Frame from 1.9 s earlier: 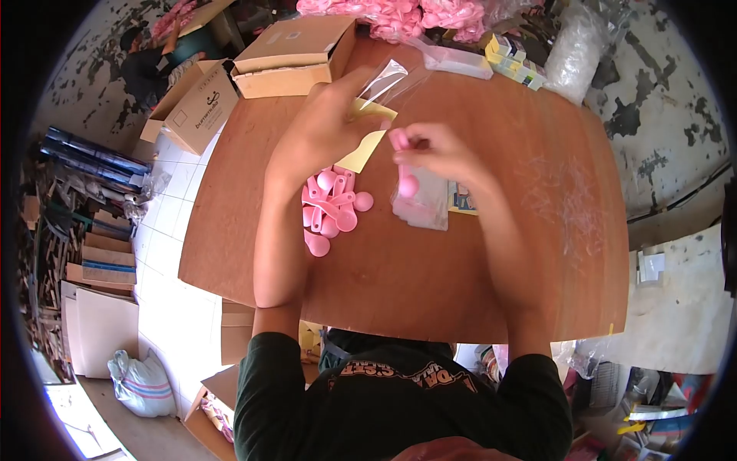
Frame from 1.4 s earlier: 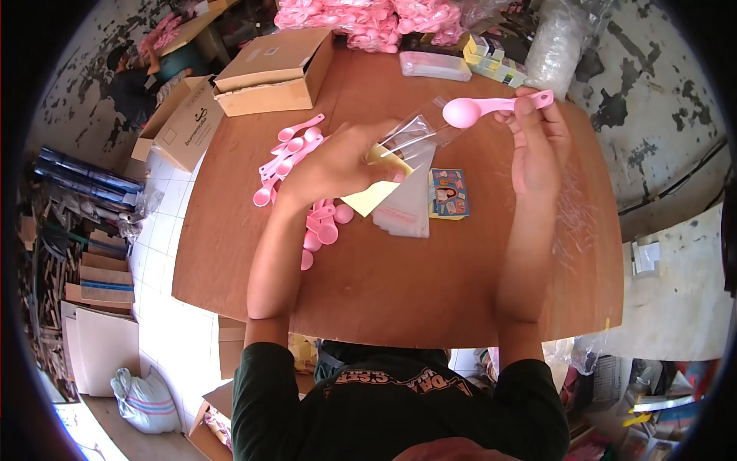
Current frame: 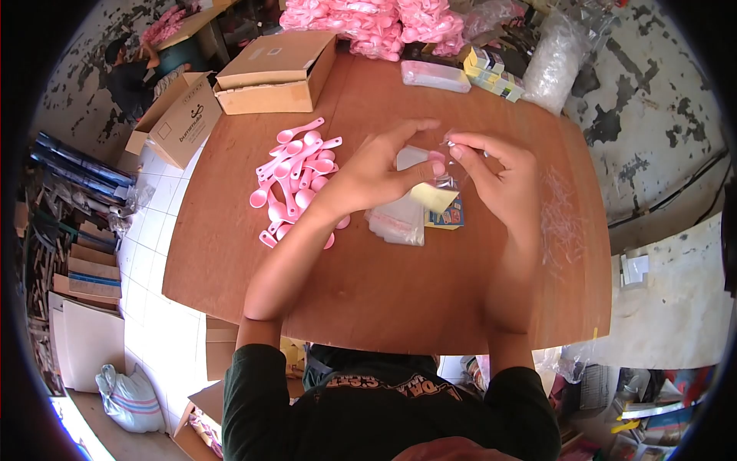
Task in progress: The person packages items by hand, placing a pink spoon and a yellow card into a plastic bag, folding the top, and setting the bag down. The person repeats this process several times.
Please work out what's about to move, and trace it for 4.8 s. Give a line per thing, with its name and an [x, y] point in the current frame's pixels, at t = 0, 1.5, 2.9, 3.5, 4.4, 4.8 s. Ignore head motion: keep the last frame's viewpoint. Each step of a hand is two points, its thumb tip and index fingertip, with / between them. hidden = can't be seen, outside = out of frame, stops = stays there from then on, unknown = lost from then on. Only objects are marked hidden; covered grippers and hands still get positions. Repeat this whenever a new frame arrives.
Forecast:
clear plastic bag with yellow card: [435, 187] [412, 196] [436, 179] [433, 172] [430, 167] [441, 162]
pink plastic spoon: [436, 161] [411, 171] [436, 173] [437, 156] [432, 149] [442, 142]
left hand: [433, 161]/[433, 126] [403, 138]/[420, 130] [418, 128]/[403, 93] [442, 183]/[445, 164] [417, 132]/[418, 115] [432, 157]/[435, 130]
right hand: [460, 149]/[454, 137] [519, 137]/[513, 140] [445, 152]/[445, 149] [461, 146]/[456, 128] [455, 140]/[449, 129] [467, 133]/[458, 125]

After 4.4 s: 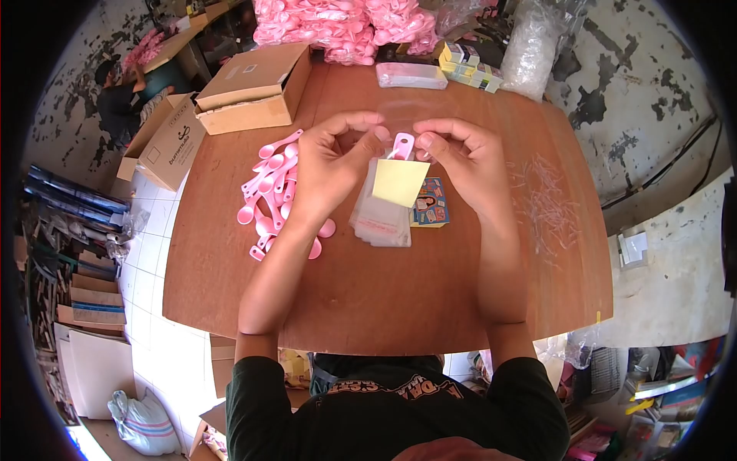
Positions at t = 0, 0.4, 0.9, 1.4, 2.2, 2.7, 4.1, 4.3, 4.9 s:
clear plastic bag with yellow card: [400, 168] [411, 162] [409, 168] [398, 177] [396, 190] [392, 184] hidden hidden hidden
clear plastic bag: hidden hidden hidden hidden hidden hidden [387, 188] [387, 188] [385, 170]
left hand: [383, 135]/[383, 118] [401, 158]/[403, 131] [381, 132]/[385, 128] [363, 123]/[369, 115] [353, 137]/[368, 135] [364, 144]/[368, 135] [301, 379]/[314, 367] [336, 327]/[352, 308] [378, 163]/[379, 159]
right hand: [422, 138]/[416, 128] [432, 130]/[424, 122] [431, 132]/[425, 124] [435, 133]/[424, 119] [438, 153]/[423, 147] [419, 168]/[417, 145] [384, 217]/[386, 215] [388, 215]/[389, 210] [422, 173]/[421, 168]

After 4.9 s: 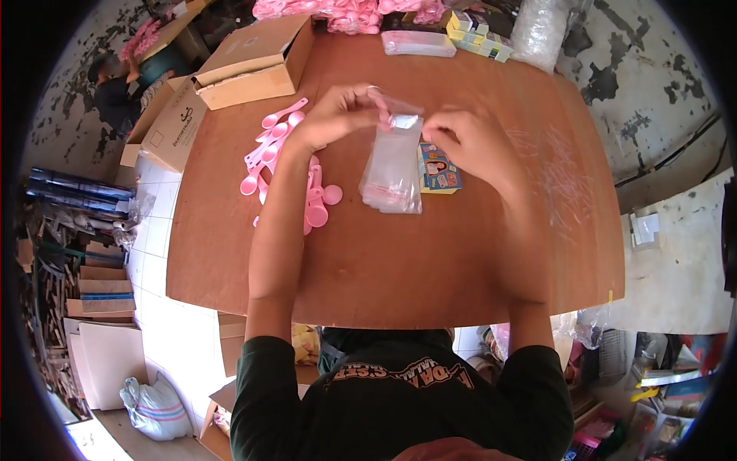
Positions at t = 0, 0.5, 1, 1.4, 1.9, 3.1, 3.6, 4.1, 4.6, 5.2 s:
clear plastic bag: [394, 133] [371, 95] [377, 136] [388, 134] [396, 139] [384, 134] [337, 108] [336, 106] [326, 99] [366, 140]
yellow card with printed front: [439, 168] [429, 133] [413, 84] [427, 101] [409, 122] [364, 154] [304, 133] [306, 131] [304, 121] [346, 158]
pink plastic spoon: hidden hidden hidden hidden hidden hidden hidden [305, 181] [322, 173] [459, 84]
left hand: [386, 123]/[387, 119] [368, 80]/[373, 69] [392, 122]/[400, 104] [399, 125]/[404, 96] [408, 129]/[416, 101] [385, 137]/[399, 96] [328, 105]/[326, 69] [325, 100]/[325, 61] [322, 96]/[317, 57] [376, 145]/[382, 114]
right hand: [433, 133]/[433, 129] [457, 172]/[453, 166] [472, 67]/[476, 57] [469, 84]/[469, 76] [442, 103]/[439, 92] [413, 120]/[402, 113] [319, 194]/[312, 183] [307, 188]/[305, 181] [327, 163]/[326, 154] [503, 75]/[500, 58]

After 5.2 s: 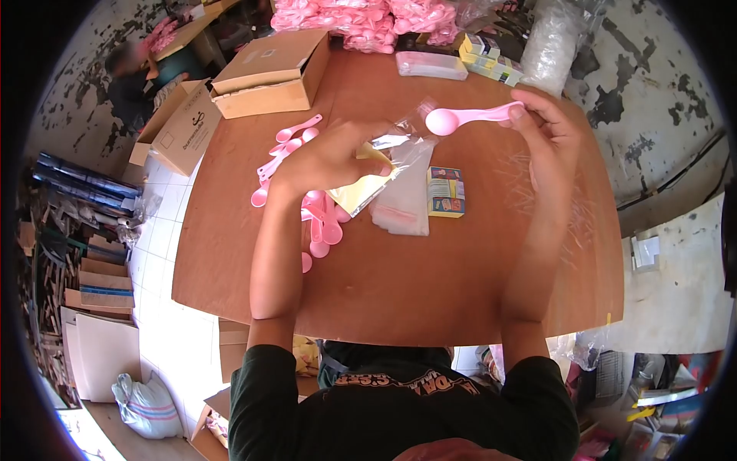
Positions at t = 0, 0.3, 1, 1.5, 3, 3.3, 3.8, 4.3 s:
clear plastic bag: [380, 164] [396, 169] [438, 161] [439, 183] [410, 163] [435, 165] [453, 134] [458, 162]
yellow card with printed front: [363, 182] [375, 189] [430, 173] [431, 203] [402, 177] [428, 181] [449, 146] [446, 186]
pink plastic spoon: [472, 115] [450, 132] [459, 155] [463, 180] [431, 155] [454, 160] [467, 144] [480, 156]
left hand: [391, 171]/[398, 140] [407, 179]/[413, 152] [439, 145]/[444, 127] [450, 150]/[456, 139] [411, 128]/[415, 117] [431, 131]/[434, 123] [454, 167]/[436, 99] [453, 163]/[453, 157]
right hand: [514, 108]/[512, 91] [485, 115]/[485, 95] [470, 123]/[469, 110] [465, 138]/[460, 128] [543, 118]/[538, 112] [481, 139]/[473, 132] [475, 124]/[476, 120] [527, 132]/[517, 121]

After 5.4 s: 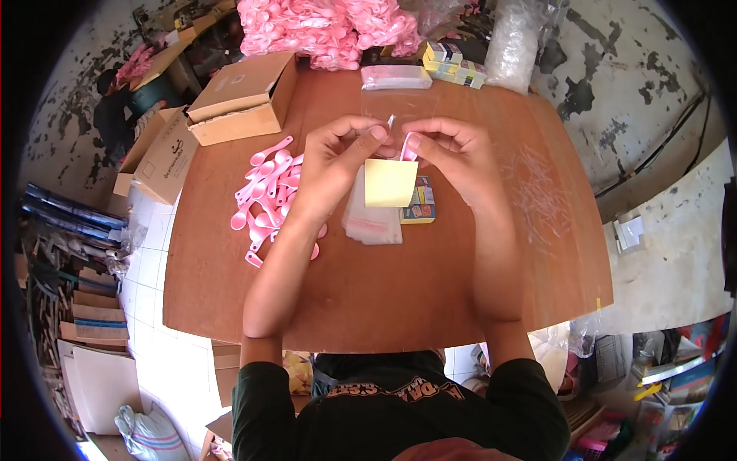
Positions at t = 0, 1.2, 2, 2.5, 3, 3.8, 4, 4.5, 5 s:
clear plastic bag: [391, 164] [369, 189] [364, 188] [366, 185] [365, 170] [262, 373] hidden hidden hidden
yellow card with printed front: [390, 183] [365, 204] [362, 200] [364, 197] [363, 186] [260, 378] hidden hidden hidden
pink plastic spoon: [409, 150] [393, 159] [388, 156] [389, 154] [392, 145] [272, 361] hidden hidden hidden
left hand: [384, 134]/[388, 130] [339, 147]/[359, 141] [327, 145]/[353, 140] [347, 153]/[352, 144] [349, 160]/[350, 116] [242, 376]/[236, 342] [288, 354]/[290, 323] [362, 188]/[375, 179] [358, 198]/[366, 177]
right hand: [411, 140]/[404, 129] [412, 151]/[401, 146] [408, 152]/[397, 147] [395, 174]/[395, 155] [397, 166]/[401, 140] [386, 197]/[376, 185] [370, 208]/[368, 200] [379, 208]/[373, 208] [382, 193]/[379, 194]

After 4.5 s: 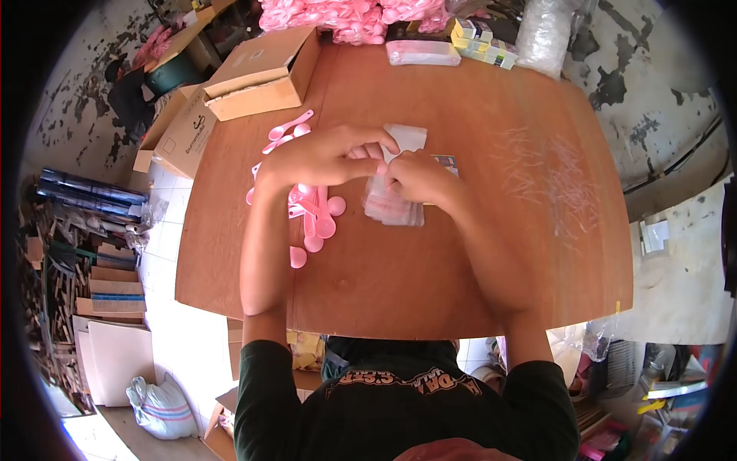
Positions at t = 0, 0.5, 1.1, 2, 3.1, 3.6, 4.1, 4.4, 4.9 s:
clear plastic bag: [396, 180] [390, 177] [360, 126] [359, 165] [383, 172] [331, 109] [325, 105] stops
yellow card with printed front: [446, 165] [446, 165] [435, 178] [416, 104] [378, 185] [324, 148] [320, 146] stops
left hand: [380, 166]/[395, 157] [378, 176]/[388, 154] [358, 113]/[360, 107] [375, 144]/[384, 124] [408, 144]/[414, 121] [339, 121]/[337, 79] [334, 120]/[330, 75] stops
right hand: [400, 188]/[395, 186] [405, 172]/[401, 173] [441, 209]/[441, 196] [452, 90]/[456, 83] [410, 169]/[403, 160] [351, 172]/[360, 133] [340, 234]/[335, 221] [344, 232]/[335, 217] [336, 230]/[329, 221]

